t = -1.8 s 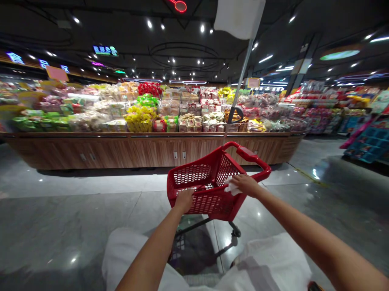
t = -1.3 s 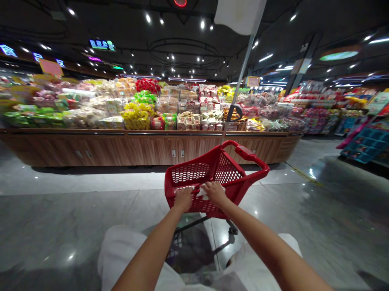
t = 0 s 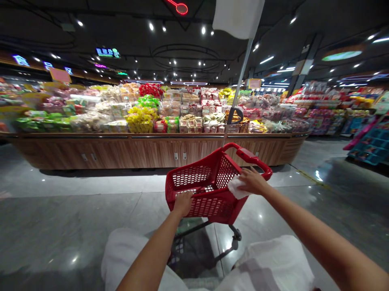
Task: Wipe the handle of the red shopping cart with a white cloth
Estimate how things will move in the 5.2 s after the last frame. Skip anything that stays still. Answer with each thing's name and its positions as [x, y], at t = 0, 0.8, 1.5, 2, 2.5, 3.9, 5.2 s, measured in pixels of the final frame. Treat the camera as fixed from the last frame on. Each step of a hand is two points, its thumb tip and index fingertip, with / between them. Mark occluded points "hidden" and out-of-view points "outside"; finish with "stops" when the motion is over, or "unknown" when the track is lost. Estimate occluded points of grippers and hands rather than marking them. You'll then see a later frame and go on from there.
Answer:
red shopping cart: [211, 189] [210, 189] [210, 187] [211, 188] [211, 191] [230, 182] [206, 176]
white cloth: [237, 188] [231, 188] [205, 197] [214, 195] [221, 195] [204, 206] [212, 200]
left hand: [192, 197]/[193, 196] [192, 199]/[193, 198] [191, 200]/[193, 197] [195, 200]/[195, 198] [191, 200]/[191, 200] [197, 201]/[200, 194] [192, 206]/[191, 196]
right hand: [237, 187]/[236, 182] [233, 190]/[228, 185] [208, 199]/[207, 193] [216, 197]/[213, 189] [225, 195]/[221, 191] [205, 205]/[203, 202] [207, 202]/[202, 201]

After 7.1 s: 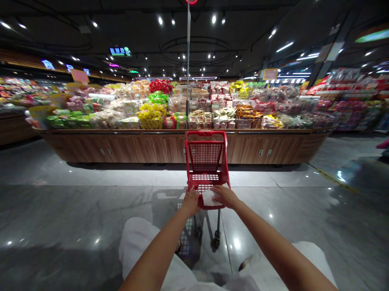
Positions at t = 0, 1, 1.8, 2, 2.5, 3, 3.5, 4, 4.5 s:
white cloth: [210, 197] [211, 198] [213, 200] [213, 203] [212, 200] [220, 197] [213, 199] [225, 199] [217, 201]
right hand: [214, 198]/[210, 190] [209, 202]/[204, 194] [211, 200]/[209, 195] [214, 201]/[212, 196] [209, 199]/[206, 196] [222, 189]/[220, 186] [217, 202]/[216, 197] [229, 199]/[225, 195] [221, 202]/[218, 199]

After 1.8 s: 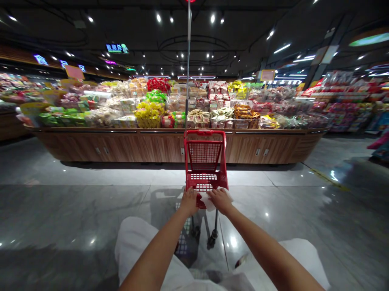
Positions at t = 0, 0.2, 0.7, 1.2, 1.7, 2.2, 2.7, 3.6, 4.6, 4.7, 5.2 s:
white cloth: [211, 200] [210, 202] [210, 200] [217, 197] [211, 198] [222, 199] [214, 200] [222, 201] [213, 202] stops
left hand: [200, 209]/[199, 193] [198, 209]/[199, 195] [200, 207]/[201, 192] [205, 210]/[204, 194] [205, 209]/[204, 194] [202, 209]/[203, 195] [198, 210]/[201, 197] [201, 212]/[203, 197] [206, 215]/[206, 197] [204, 214]/[206, 197] [207, 212]/[207, 197]
right hand: [209, 199]/[207, 195] [211, 201]/[210, 196] [207, 198]/[204, 196] [219, 188]/[218, 185] [214, 201]/[213, 196] [226, 199]/[222, 195] [218, 201]/[215, 198] [226, 201]/[223, 198] [211, 204]/[210, 199] [208, 204]/[208, 200] [212, 203]/[212, 198]

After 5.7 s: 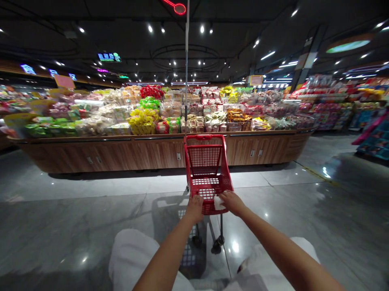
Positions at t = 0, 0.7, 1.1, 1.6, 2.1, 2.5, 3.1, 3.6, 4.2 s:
red shopping cart: [207, 176] [207, 175] [208, 175] [209, 176] [211, 178] [210, 177] [201, 184] stops
white cloth: [219, 202] [211, 202] [222, 202] [213, 203] [219, 207] [222, 209] [229, 212] [220, 219] [221, 200]
left hand: [202, 215]/[204, 200] [203, 213]/[204, 198] [201, 213]/[203, 200] [203, 213]/[205, 200] [210, 222]/[209, 204] [219, 223]/[220, 210] [193, 196]/[191, 199] [194, 195]/[193, 196] [197, 193]/[199, 183]
right hand: [221, 204]/[219, 199] [211, 204]/[211, 199] [224, 202]/[221, 198] [216, 205]/[214, 201] [213, 210]/[211, 205] [227, 211]/[221, 207] [231, 217]/[223, 212] [216, 222]/[212, 213] [220, 201]/[219, 193]

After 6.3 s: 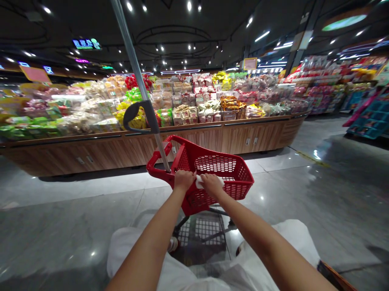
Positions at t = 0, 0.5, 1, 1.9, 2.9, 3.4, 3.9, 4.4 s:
red shopping cart: [205, 176] [205, 178] [203, 177] [203, 179] [205, 178] [209, 178] [212, 178] [218, 177]
white cloth: [204, 182] [240, 186] [204, 184] [208, 186] [228, 187] [207, 184] [193, 181] [193, 176]
left hand: [195, 171]/[190, 176] [193, 173]/[189, 176] [190, 173]/[186, 177] [189, 175]/[185, 180] [190, 179]/[192, 177] [159, 164]/[164, 160] [161, 164]/[166, 160] [171, 162]/[175, 160]
right hand: [201, 182]/[202, 178] [241, 186]/[240, 181] [202, 184]/[202, 181] [208, 187]/[207, 183] [228, 188]/[227, 183] [204, 183]/[201, 175] [191, 184]/[190, 174] [189, 174]/[188, 167]

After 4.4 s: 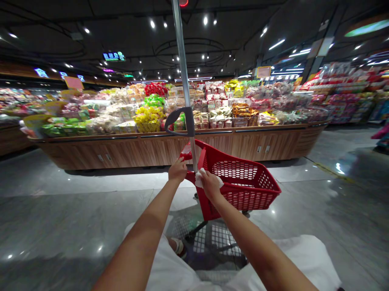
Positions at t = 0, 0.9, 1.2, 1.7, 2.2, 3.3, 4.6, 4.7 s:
red shopping cart: [228, 183] [237, 184] [230, 179] [214, 172] [207, 170] [201, 171] stops
white cloth: [204, 179] [214, 178] [212, 175] [216, 164] [209, 166] [206, 167] [191, 168] [199, 167]
left hand: [183, 165]/[187, 162] [198, 164]/[199, 166] [201, 166]/[199, 170] [196, 168]/[200, 164] [198, 167]/[200, 161] [218, 174]/[214, 159] [205, 169]/[206, 164] [214, 169]/[215, 165]
right hand: [200, 177]/[199, 171] [211, 178]/[210, 167] [212, 178]/[211, 167] [216, 169]/[214, 164] [208, 169]/[206, 161] [221, 164]/[223, 170] [218, 166]/[218, 172] [218, 166]/[218, 171]

